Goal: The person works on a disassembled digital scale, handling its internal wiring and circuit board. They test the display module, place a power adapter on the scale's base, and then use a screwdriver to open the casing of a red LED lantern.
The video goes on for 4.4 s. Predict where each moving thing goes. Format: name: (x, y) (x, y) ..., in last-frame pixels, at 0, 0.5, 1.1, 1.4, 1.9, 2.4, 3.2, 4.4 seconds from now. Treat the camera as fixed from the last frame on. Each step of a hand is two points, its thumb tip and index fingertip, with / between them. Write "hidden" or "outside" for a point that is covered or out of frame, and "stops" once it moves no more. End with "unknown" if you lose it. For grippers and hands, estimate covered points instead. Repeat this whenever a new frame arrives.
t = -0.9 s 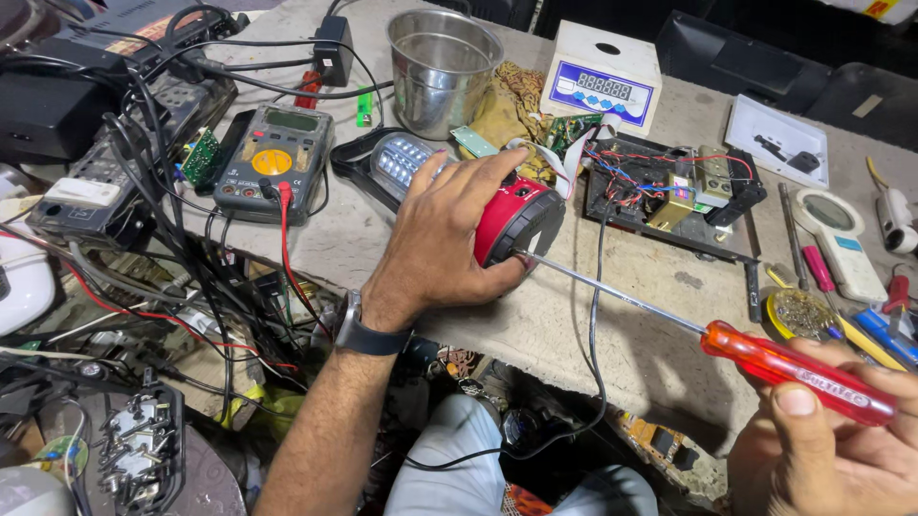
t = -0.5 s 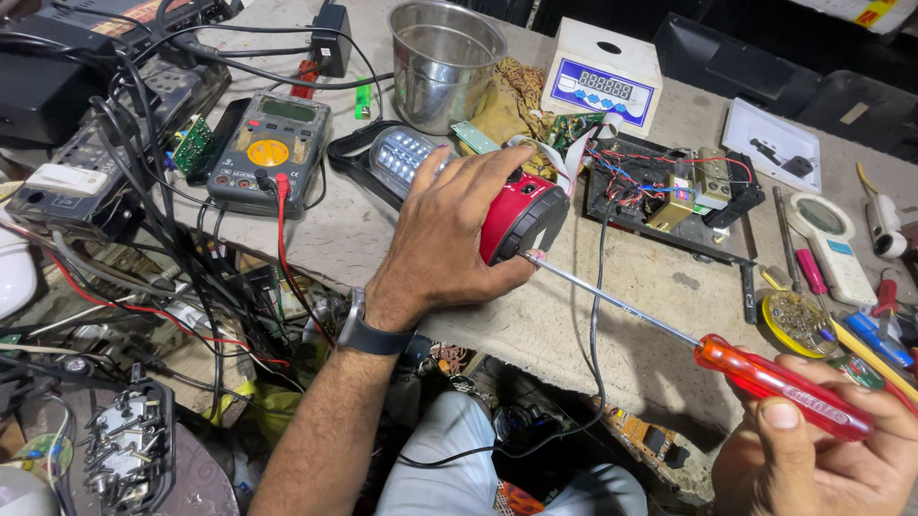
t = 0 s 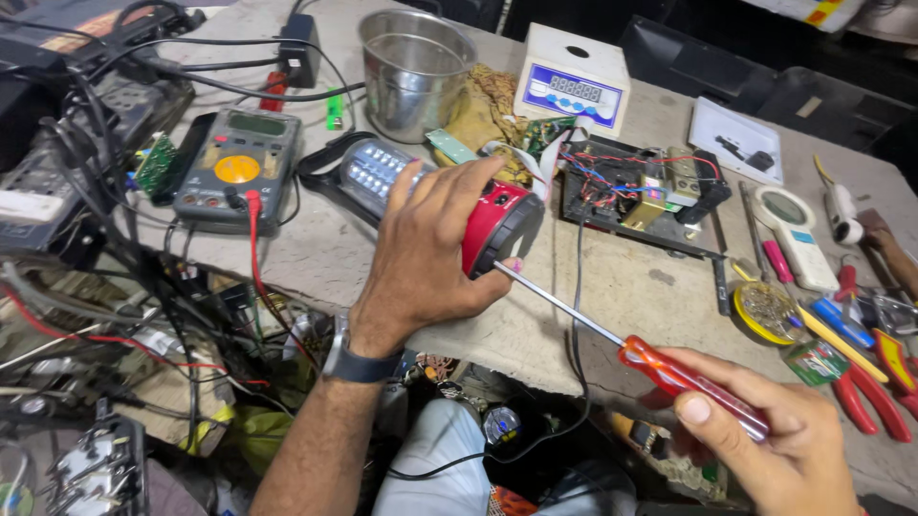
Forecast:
red LED lantern: (430, 201) (441, 195) (450, 201) (441, 200) (445, 196) (441, 195) (438, 196) (428, 196)
red-handled screwdriver: (624, 345) (640, 363) (615, 385) (590, 370) (589, 380) (596, 375) (614, 354) (603, 359)
left hand: (514, 270)/(500, 153) (515, 271)/(503, 149) (523, 275)/(508, 148) (523, 260)/(498, 171) (508, 256)/(498, 165) (508, 255)/(495, 166) (524, 251)/(497, 144) (524, 255)/(494, 139)
right hand: (690, 400)/(672, 360) (695, 427)/(705, 362) (648, 435)/(652, 383) (634, 392)/(601, 379) (607, 392)/(589, 398) (596, 398)/(608, 369) (575, 358)/(576, 336) (529, 335)/(538, 328)

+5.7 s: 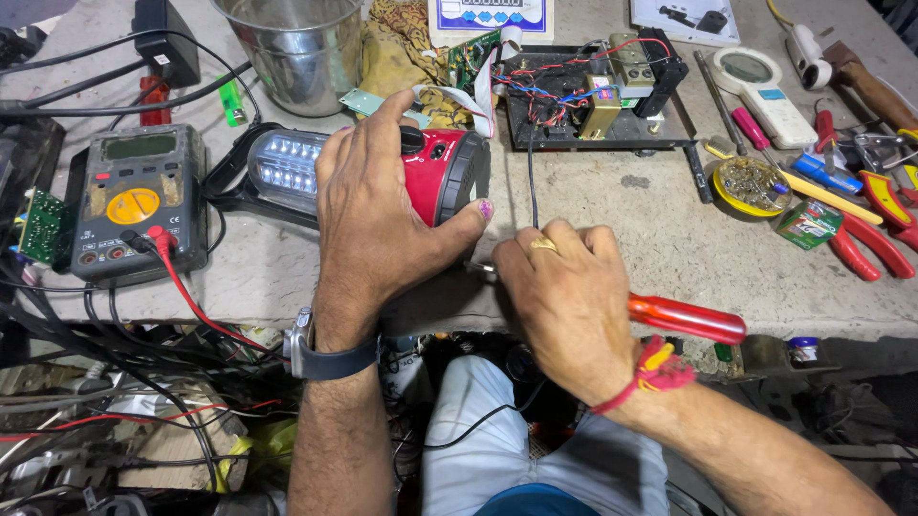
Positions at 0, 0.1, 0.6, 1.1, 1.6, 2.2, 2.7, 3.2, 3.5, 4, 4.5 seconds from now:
red LED lantern: (356, 173) (353, 176) (373, 169) (394, 179) (390, 193) (389, 189) (378, 190) (375, 190) (359, 196) (353, 197) (364, 191)
red-handled screwdriver: (602, 297) (625, 314) (690, 265) (704, 263) (640, 272) (632, 230) (622, 209) (653, 208) (645, 227) (641, 234) (632, 227)
left hand: (481, 212)/(403, 90) (481, 211)/(400, 91) (490, 219)/(417, 116) (465, 202)/(455, 134) (458, 207)/(467, 146) (462, 204)/(472, 143) (470, 190)/(470, 138) (491, 188)/(489, 153) (497, 207)/(485, 198) (487, 201)/(473, 197) (506, 198)/(483, 189)
right hand: (512, 283)/(507, 267) (556, 300)/(544, 284) (622, 259)/(652, 236) (733, 311)/(760, 272) (668, 303)/(683, 262) (672, 271)/(659, 228) (607, 234)/(628, 225) (599, 212)/(610, 213) (568, 228)/(566, 203) (571, 234)/(574, 233) (584, 232)/(580, 219)

